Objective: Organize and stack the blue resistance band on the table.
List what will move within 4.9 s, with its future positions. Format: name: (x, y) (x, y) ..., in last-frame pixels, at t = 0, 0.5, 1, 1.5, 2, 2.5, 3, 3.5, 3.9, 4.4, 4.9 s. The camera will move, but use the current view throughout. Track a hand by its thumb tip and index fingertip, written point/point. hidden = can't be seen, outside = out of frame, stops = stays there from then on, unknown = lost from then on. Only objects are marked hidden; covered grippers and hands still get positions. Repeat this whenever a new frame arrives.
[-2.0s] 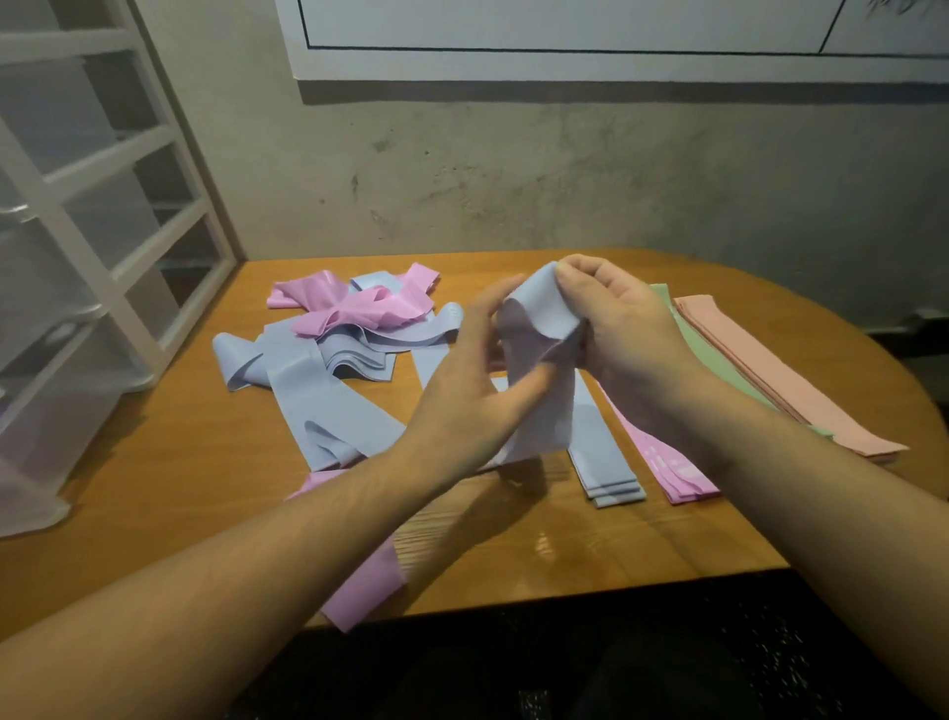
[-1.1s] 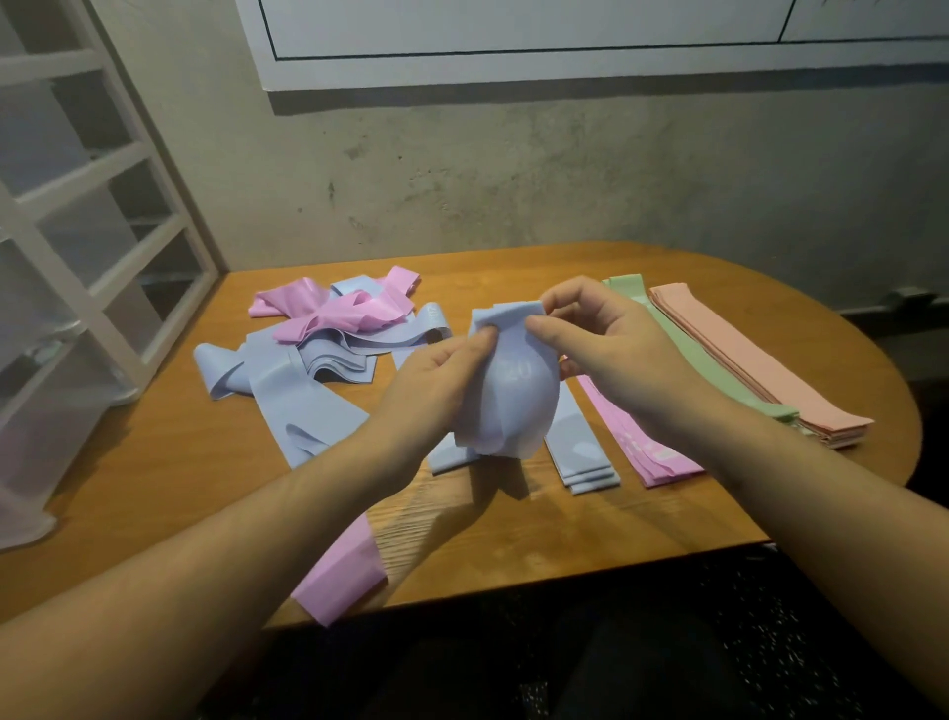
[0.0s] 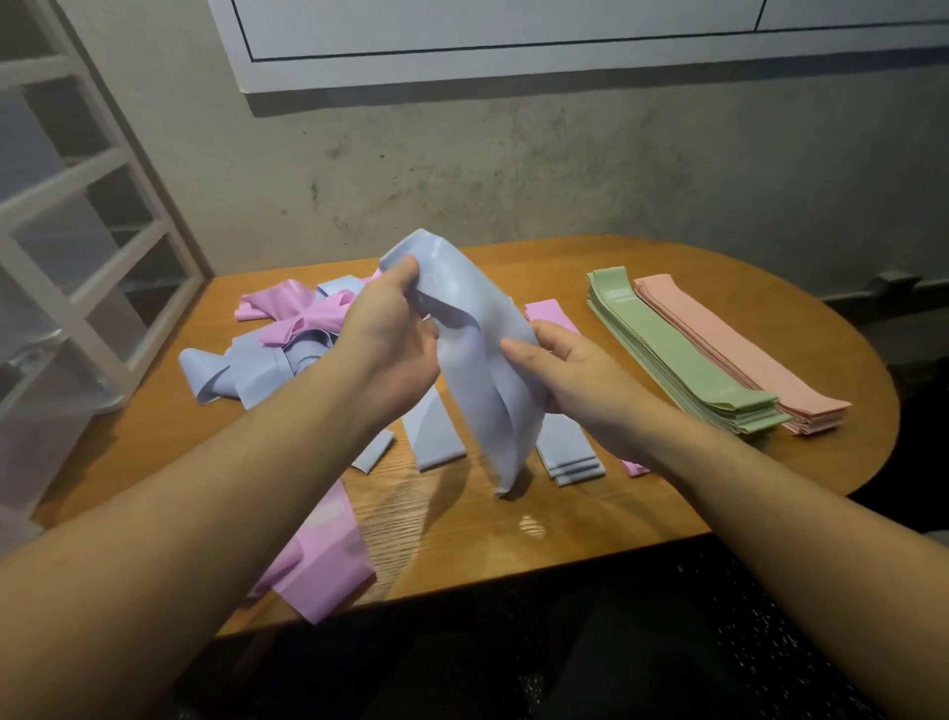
blue resistance band: (483, 356) (490, 333) (528, 348) (531, 362) (533, 381) stops
blue resistance band: (370, 451) (370, 451) (370, 451) (370, 451) (370, 451) (370, 451) (370, 451) (329, 424) (322, 414) (371, 400) (397, 419)
left hand: (417, 263)/(443, 276) (422, 269)/(459, 258) (445, 261)/(467, 261) (485, 278)/(487, 282) (481, 297)/(485, 291) (483, 310)/(492, 297) (383, 391)/(398, 386) (295, 415)/(302, 400) (313, 415)/(311, 393) (333, 438)/(339, 413) (313, 385)/(340, 378)
right hand: (504, 344)/(489, 351) (502, 350)/(506, 351) (542, 360)/(538, 352) (548, 392)/(536, 376) (541, 402)/(548, 381) (543, 391)/(544, 367) (456, 407)/(447, 395) (341, 426)/(345, 392) (326, 424)/(332, 431) (414, 382)/(405, 388) (458, 367)/(447, 329)

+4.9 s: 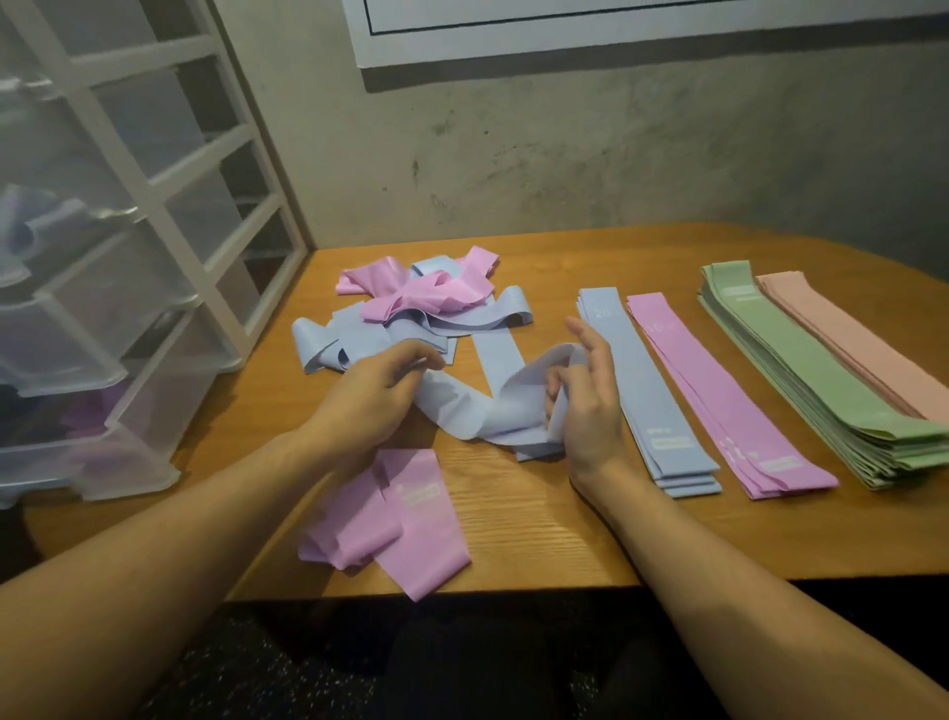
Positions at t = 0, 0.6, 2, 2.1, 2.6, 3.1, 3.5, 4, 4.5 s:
blue resistance band: (497, 408) (548, 370) (629, 353) (634, 340) (672, 317) (654, 312) (640, 327) (659, 361) (649, 370)
left hand: (416, 366)/(441, 361) (515, 400)/(530, 406) (532, 323)/(549, 319) (527, 344)/(568, 339) (649, 257)/(675, 250) (622, 228)/(641, 204) (576, 233)/(591, 224) (604, 279)/(613, 268) (589, 294)/(585, 277)
right hand: (566, 362)/(558, 320) (589, 338)/(575, 367) (703, 258)/(705, 245) (717, 239)/(716, 221) (694, 219)/(686, 194) (668, 242)/(642, 263) (642, 342)/(632, 354) (667, 398)/(660, 351) (660, 391)/(653, 371)

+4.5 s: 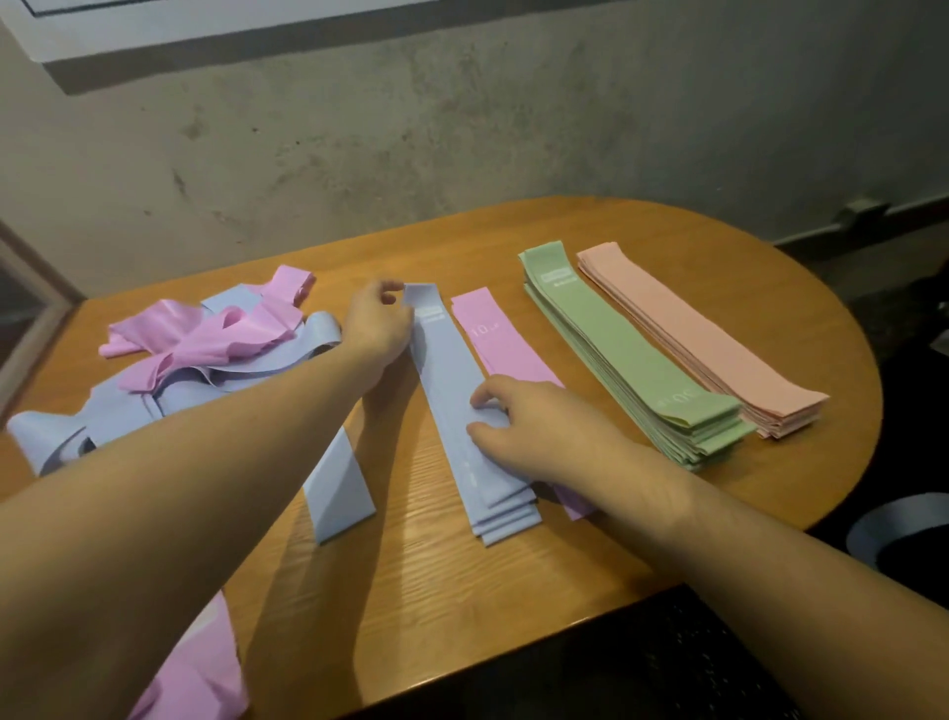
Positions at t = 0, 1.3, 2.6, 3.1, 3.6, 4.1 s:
blue resistance band: (457, 393) (414, 446) stops
blue resistance band: (289, 346) (289, 346) (256, 363) (252, 404) (320, 426) (303, 444)
left hand: (405, 304)/(400, 285) (283, 460)/(301, 449) (252, 418)/(238, 379) (259, 439)/(254, 393) (261, 420)/(268, 416) (213, 383)/(205, 390)
right hand: (472, 415)/(470, 388) (374, 478)/(368, 463) (287, 365)/(305, 361) (231, 382)/(264, 387) (304, 335)/(312, 330) (400, 407)/(330, 370)

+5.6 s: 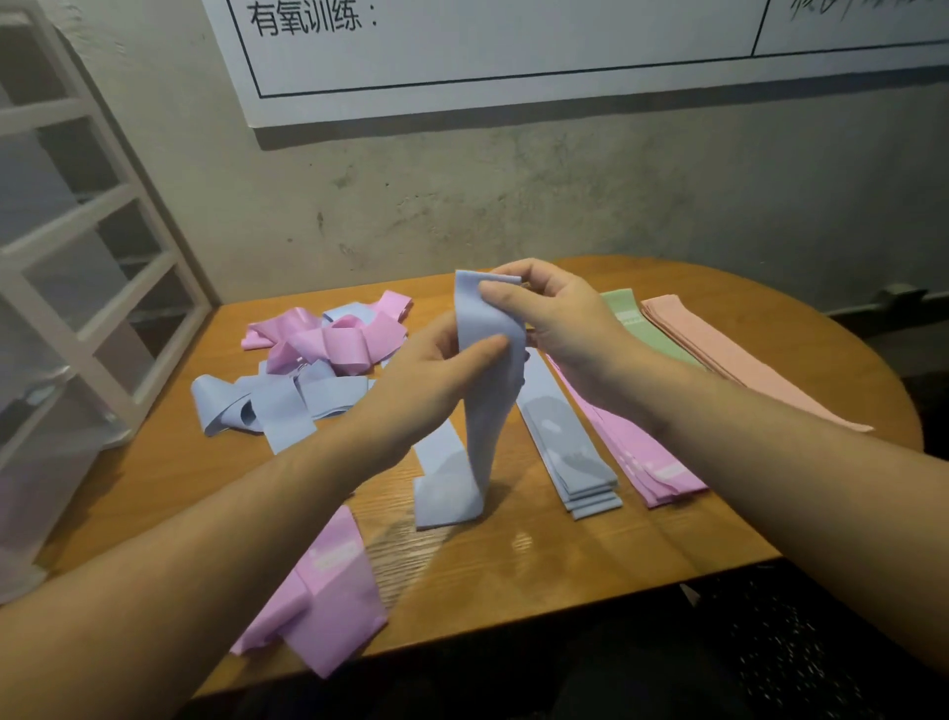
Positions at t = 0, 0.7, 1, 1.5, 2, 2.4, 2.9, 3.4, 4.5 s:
blue resistance band: (489, 389) (510, 375) (542, 399) (534, 414) (542, 422) (546, 412) (541, 403) (541, 404) (529, 385)
left hand: (501, 333)/(512, 313) (454, 331)/(461, 307) (494, 336)/(492, 311) (508, 336)/(502, 321) (516, 357)/(506, 341) (554, 425)/(550, 412) (580, 456)/(564, 427) (594, 486)/(577, 446) (330, 425)/(321, 410)
right hand: (483, 287)/(486, 290) (529, 387)/(518, 382) (564, 404)/(559, 382) (558, 416)/(551, 393) (570, 423)/(568, 390) (601, 446)/(580, 420) (587, 459)/(582, 435) (585, 460)/(578, 417) (393, 415)/(380, 392)

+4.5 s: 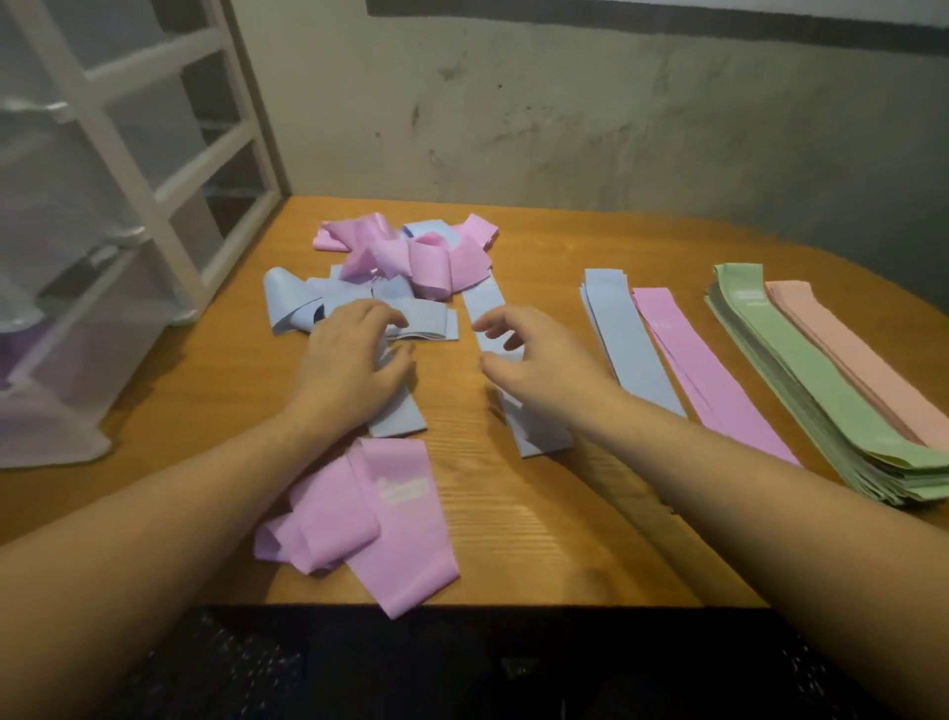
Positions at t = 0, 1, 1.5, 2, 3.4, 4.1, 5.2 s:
blue resistance band: (420, 318) (420, 322) (474, 311) (539, 287) (615, 395) (658, 392) (668, 413)
left hand: (408, 350)/(399, 331) (421, 365)/(410, 311) (414, 365)/(413, 318) (450, 342)/(442, 295) (565, 393)/(631, 345) (632, 315)/(646, 300) (681, 321)/(698, 352)
right hand: (483, 354)/(471, 325) (443, 333)/(439, 332) (534, 286)/(525, 285) (621, 228)/(609, 247) (708, 273)/(710, 243) (667, 280)/(673, 233) (682, 251)/(670, 275)

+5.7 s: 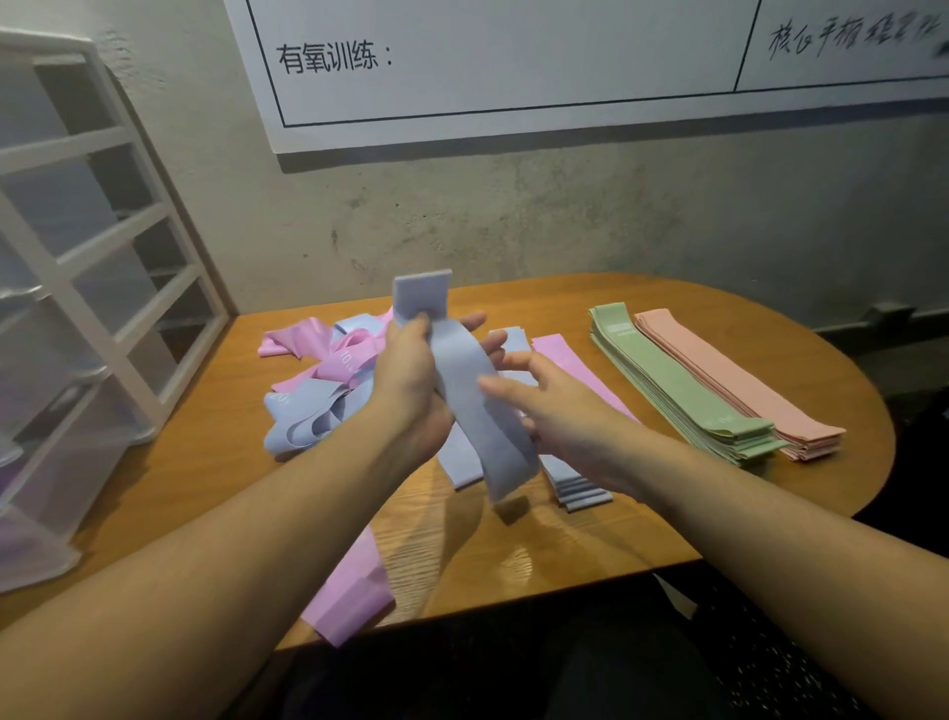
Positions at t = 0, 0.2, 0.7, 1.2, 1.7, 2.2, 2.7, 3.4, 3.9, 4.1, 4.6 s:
blue resistance band: (472, 386) (490, 377) (556, 378) (563, 378) (553, 399) (517, 391) stops
blue resistance band: hidden hidden hidden hidden hidden (384, 396) (384, 396) (384, 396) (374, 414) (375, 412) (391, 393)
left hand: (432, 314)/(456, 318) (443, 292)/(464, 306) (496, 324)/(516, 319) (504, 317)/(500, 322) (499, 353)/(493, 348) (498, 365)/(494, 347) (444, 393)/(462, 391) (379, 447)/(387, 431) (402, 465)/(380, 470) (402, 466)/(380, 477) (369, 437)/(340, 455)
right hand: (475, 372)/(479, 373) (503, 388)/(503, 385) (549, 395)/(552, 392) (560, 403)/(558, 378) (552, 433)/(550, 396) (551, 404)/(550, 374) (500, 415)/(492, 406) (422, 429)/(415, 408) (402, 432)/(398, 405) (402, 426)/(396, 415) (443, 382)/(436, 384)

